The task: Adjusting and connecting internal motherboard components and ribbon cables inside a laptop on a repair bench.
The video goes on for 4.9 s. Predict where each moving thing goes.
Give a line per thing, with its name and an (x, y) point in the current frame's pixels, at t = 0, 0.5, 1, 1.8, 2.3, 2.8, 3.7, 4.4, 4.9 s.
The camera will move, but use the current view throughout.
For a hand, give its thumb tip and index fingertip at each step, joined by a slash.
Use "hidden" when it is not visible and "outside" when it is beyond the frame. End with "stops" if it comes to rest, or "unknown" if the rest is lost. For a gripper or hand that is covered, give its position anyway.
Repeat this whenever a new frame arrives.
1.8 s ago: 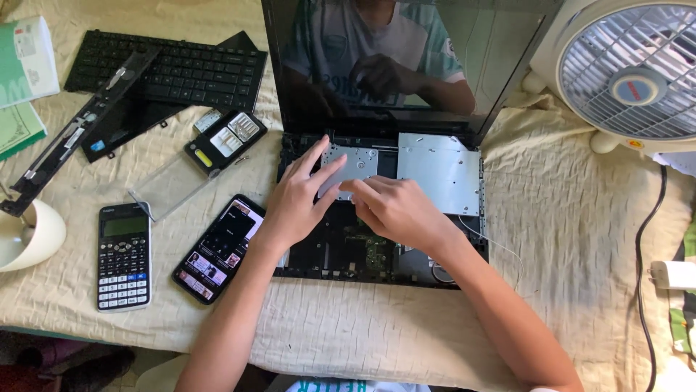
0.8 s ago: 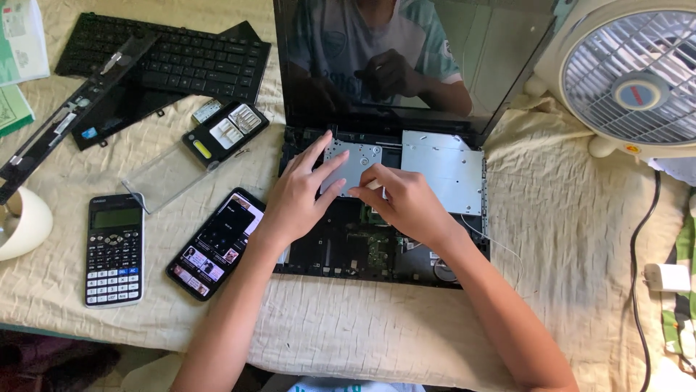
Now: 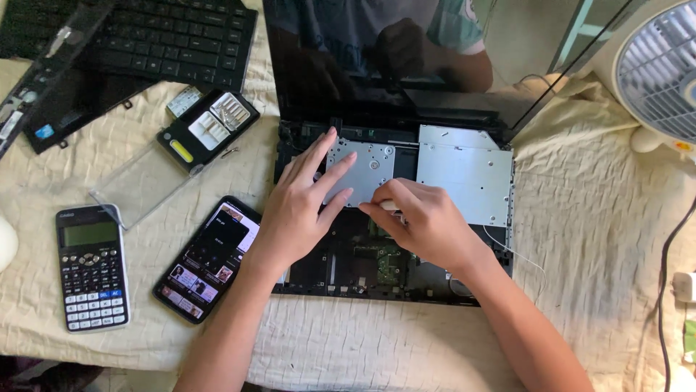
small white-handled screwdriver: (388, 205) (391, 201) (393, 200) hidden hidden hidden hidden hidden (371, 202)
right hand: (369, 202)/(376, 208) (372, 199)/(379, 202) (372, 197)/(378, 202) (362, 203)/(369, 212) (364, 202)/(354, 195) (366, 201)/(359, 189) (369, 203)/(362, 189) (367, 202)/(354, 192) (365, 204)/(368, 200)

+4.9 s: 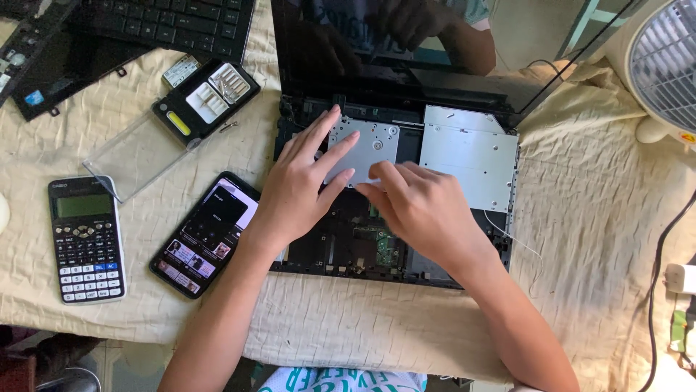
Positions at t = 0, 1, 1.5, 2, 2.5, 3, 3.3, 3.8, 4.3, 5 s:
small white-handled screwdriver: (375, 182) hidden hidden hidden (406, 174) (370, 198) (370, 198) (371, 198) (372, 197) hidden
left hand: (349, 168)/(358, 135) (350, 169)/(359, 135) (350, 168)/(360, 135) (351, 169)/(360, 135) (357, 177)/(359, 136) (356, 181)/(354, 134) (356, 179)/(352, 134) (341, 166)/(341, 113) stops
right hand: (369, 184)/(373, 180) (372, 180)/(363, 161) (370, 186)/(358, 174) (370, 178)/(359, 165) (392, 172)/(382, 154) (376, 185)/(374, 188) (376, 181)/(371, 184) (358, 173)/(368, 190) (373, 181)/(372, 191) (357, 174)/(365, 189)

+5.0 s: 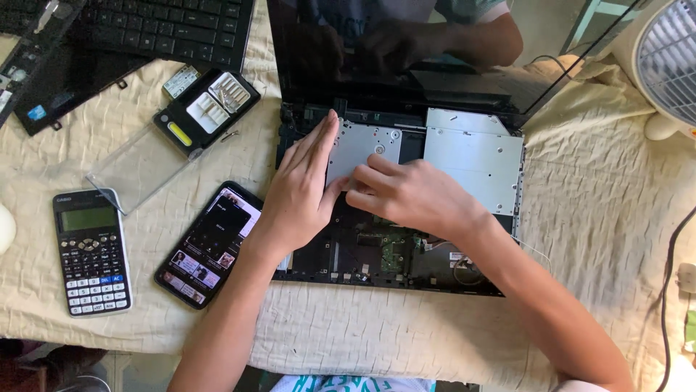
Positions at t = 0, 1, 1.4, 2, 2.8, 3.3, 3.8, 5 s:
small white-handled screwdriver: hidden hidden hidden hidden (392, 188) (375, 206) hidden hidden
right hand: (360, 181)/(370, 195) (368, 185)/(371, 192) (373, 175)/(382, 196) (379, 193)/(378, 193) (378, 179)/(380, 191) (381, 194)/(379, 201) (372, 181)/(373, 190) (375, 191)/(374, 193)

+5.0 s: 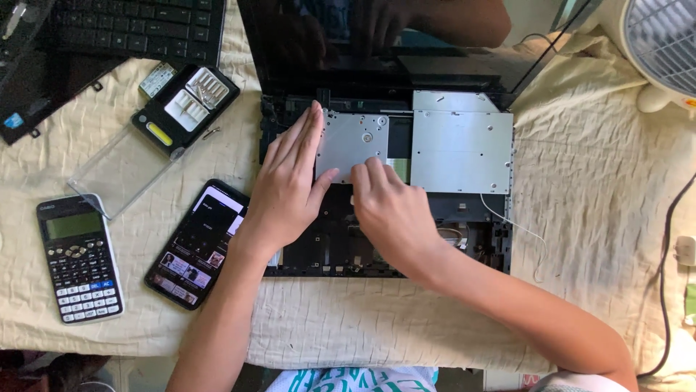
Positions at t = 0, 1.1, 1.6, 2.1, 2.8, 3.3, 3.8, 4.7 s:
right hand: (362, 180)/(363, 183) (346, 170)/(368, 183) (342, 184)/(366, 185) (354, 175)/(369, 180) (364, 181)/(365, 182) (366, 182)/(365, 183) (346, 177)/(365, 191) (368, 183)/(365, 186)

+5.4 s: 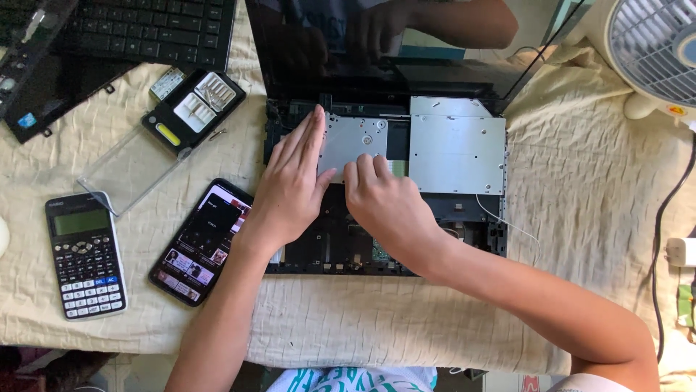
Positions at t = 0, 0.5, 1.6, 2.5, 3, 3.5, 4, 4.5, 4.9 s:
right hand: (369, 187)/(365, 177) (360, 170)/(359, 175) (369, 181)/(367, 175) (347, 173)/(365, 191) (371, 179)/(371, 183) (368, 181)/(364, 181) (375, 166)/(365, 179) (369, 181)/(367, 184) (358, 172)/(359, 183)

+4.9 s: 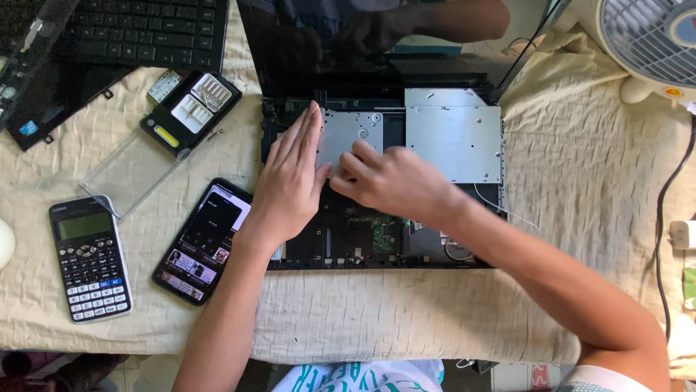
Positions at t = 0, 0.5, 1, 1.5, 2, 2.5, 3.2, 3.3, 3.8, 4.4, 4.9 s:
small white-handled screwdriver: hidden (368, 185) hidden hidden hidden hidden (388, 163) (391, 164) (392, 167) hidden hidden
left hand: (330, 160)/(320, 112) (330, 161)/(320, 111) (330, 161)/(320, 112) (329, 162)/(319, 112) (331, 161)/(319, 111) (330, 162)/(319, 112) (334, 162)/(341, 127) (346, 172)/(349, 160) (364, 161)/(356, 164) (359, 170)/(355, 164) (355, 167)/(346, 179)
right hand: (356, 166)/(357, 178) (359, 172)/(365, 178) (360, 172)/(362, 171) (360, 156)/(362, 161) (366, 172)/(366, 178) (355, 166)/(355, 172) (377, 143)/(377, 138) (372, 148)/(367, 136) (372, 149)/(371, 141) (377, 152)/(378, 150) (379, 152)/(370, 142)

